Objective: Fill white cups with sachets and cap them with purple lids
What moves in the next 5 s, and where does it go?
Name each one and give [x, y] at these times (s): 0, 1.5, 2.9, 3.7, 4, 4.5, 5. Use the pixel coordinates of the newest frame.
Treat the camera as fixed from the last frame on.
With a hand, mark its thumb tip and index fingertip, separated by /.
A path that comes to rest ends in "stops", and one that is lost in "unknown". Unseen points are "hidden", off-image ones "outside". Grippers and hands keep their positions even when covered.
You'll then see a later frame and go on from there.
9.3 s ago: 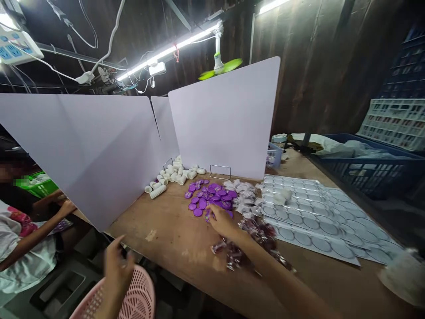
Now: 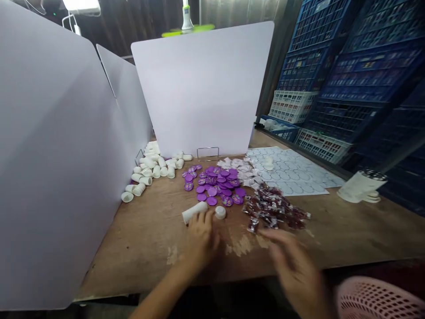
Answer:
white cup: hidden hidden hidden hidden hidden [152, 212] [162, 217]
stack of white cups: [195, 212] [164, 197] [159, 191] [148, 200] [167, 197] [167, 207] hidden
left hand: [218, 234]/[219, 216] [168, 201]/[165, 193] [161, 193]/[158, 186] [148, 196]/[148, 197] [150, 198]/[149, 195] [147, 205]/[155, 211] [164, 205]/[167, 206]
right hand: [237, 224]/[231, 216] [178, 200]/[177, 195] [170, 189]/[166, 182] [164, 203]/[160, 190] [166, 200]/[163, 190] [169, 212]/[166, 201] [188, 207]/[184, 196]

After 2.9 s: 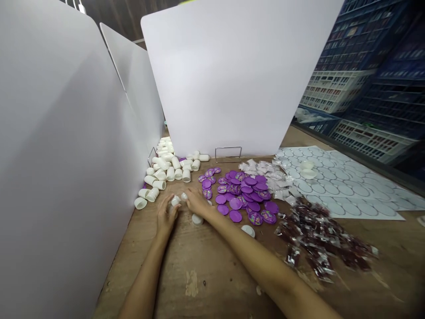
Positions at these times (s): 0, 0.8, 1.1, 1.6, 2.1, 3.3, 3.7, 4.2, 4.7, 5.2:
white cup: hidden hidden hidden [169, 231] [180, 234] [208, 240] [219, 237] [226, 247] [232, 271] [251, 281]
stack of white cups: [175, 201] [163, 212] [185, 212] [186, 227] hidden hidden hidden hidden hidden hidden
pile of dark red sachets: [320, 237] [320, 237] [320, 237] [320, 237] [320, 237] [320, 237] [320, 237] [300, 234] [252, 236] [248, 230]
left hand: [178, 204]/[173, 195] [163, 209]/[163, 207] [166, 210]/[164, 205] [163, 223]/[172, 228] [182, 223]/[184, 220] [212, 225]/[214, 226] [223, 224]/[220, 220] [236, 232]/[234, 228] [242, 251]/[224, 224] [266, 270]/[266, 262]
right hand: [187, 199]/[182, 190] [182, 218]/[177, 203] [183, 215]/[180, 203] [189, 233]/[185, 220] [210, 225]/[205, 211] [238, 176]/[243, 172] [229, 179]/[231, 173] [305, 218]/[301, 205] [285, 210]/[283, 200] [278, 210]/[279, 202]

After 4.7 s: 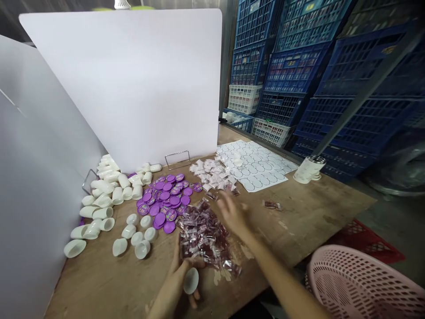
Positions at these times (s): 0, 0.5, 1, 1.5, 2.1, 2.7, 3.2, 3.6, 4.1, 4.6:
white cup: [191, 281] [208, 280] [178, 260] [168, 233] [168, 234] [160, 233] [164, 235] [162, 233] [168, 235] [168, 234]
purple lid: hidden hidden hidden hidden hidden hidden hidden [190, 198] [168, 229] [167, 230]
pile of dark red sachets: [205, 235] [200, 231] [199, 236] [185, 235] stops
left hand: [195, 256]/[181, 234] [217, 263]/[219, 254] [178, 240]/[185, 244] [163, 224]/[168, 223] [163, 224]/[168, 223] [163, 224]/[162, 225] [162, 224]/[165, 222] [164, 225]/[166, 221] [159, 227]/[163, 213] [164, 230]/[163, 217]
right hand: [224, 201]/[223, 192] [222, 202]/[223, 194] [201, 207]/[202, 199] [198, 195]/[199, 193] [171, 227]/[162, 233] [197, 209]/[195, 212] [169, 222]/[165, 229] [190, 199]/[190, 196] [168, 225]/[164, 225] [171, 237]/[161, 226]

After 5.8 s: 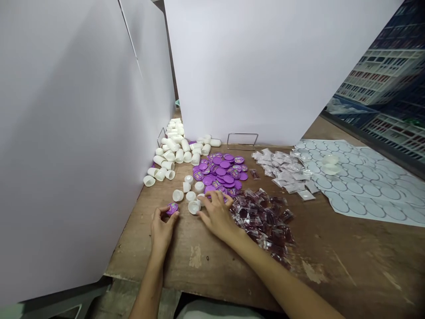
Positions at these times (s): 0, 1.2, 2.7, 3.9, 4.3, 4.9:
white cup: [194, 206] [216, 203] [209, 205] [204, 207] [207, 204] [191, 219]
purple lid: hidden hidden hidden [207, 204] [208, 201] [194, 216]
left hand: [178, 211]/[170, 208] [213, 193]/[217, 197] [208, 196]/[210, 193] [206, 204]/[203, 188] [209, 207]/[204, 193] [197, 220]/[190, 210]
right hand: [200, 210]/[196, 200] [277, 181]/[276, 181] [216, 195]/[210, 197] [213, 212]/[202, 197] [213, 211]/[205, 200] [204, 213]/[194, 203]

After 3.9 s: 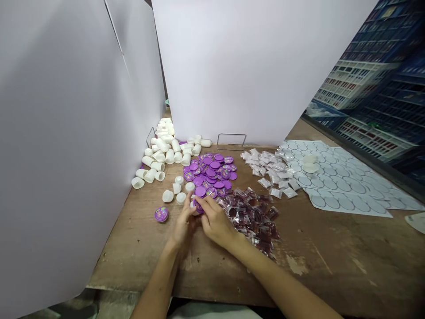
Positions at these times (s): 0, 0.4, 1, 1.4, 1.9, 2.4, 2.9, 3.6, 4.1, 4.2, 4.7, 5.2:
white cup: [195, 208] [198, 206] [182, 222] [181, 220] [180, 217] [180, 217] [180, 217] [180, 217] [180, 217] [180, 217] [180, 217] hidden
white cup: [192, 199] [192, 199] [192, 201] [189, 214] [207, 212] [199, 215] [199, 215] [204, 218] [203, 213] [203, 213] [198, 213] [186, 212]
purple lid: [198, 206] [199, 202] [184, 218] [182, 216] [179, 214] [179, 214] [179, 214] [179, 214] [179, 214] [179, 214] [179, 214] hidden
purple lid: hidden hidden hidden hidden hidden hidden hidden [204, 214] [204, 209] [205, 210] [198, 209] [185, 208]
left hand: [197, 205]/[194, 189] [200, 208]/[194, 195] [187, 223]/[181, 212] [195, 225]/[186, 208] [218, 213]/[212, 206] [206, 211]/[202, 208] [202, 208]/[201, 206] [200, 210]/[205, 203] [200, 211]/[202, 201] [202, 213]/[201, 202] [193, 218]/[192, 208] [176, 220]/[178, 202]
right hand: [204, 213]/[192, 199] [204, 212]/[196, 201] [195, 215]/[185, 205] [192, 204]/[189, 210] [255, 183]/[250, 183] [241, 194]/[238, 194] [214, 202]/[207, 202] [209, 208]/[200, 208] [206, 219]/[199, 208] [207, 217]/[200, 207] [203, 217]/[193, 205] [182, 217]/[181, 208]

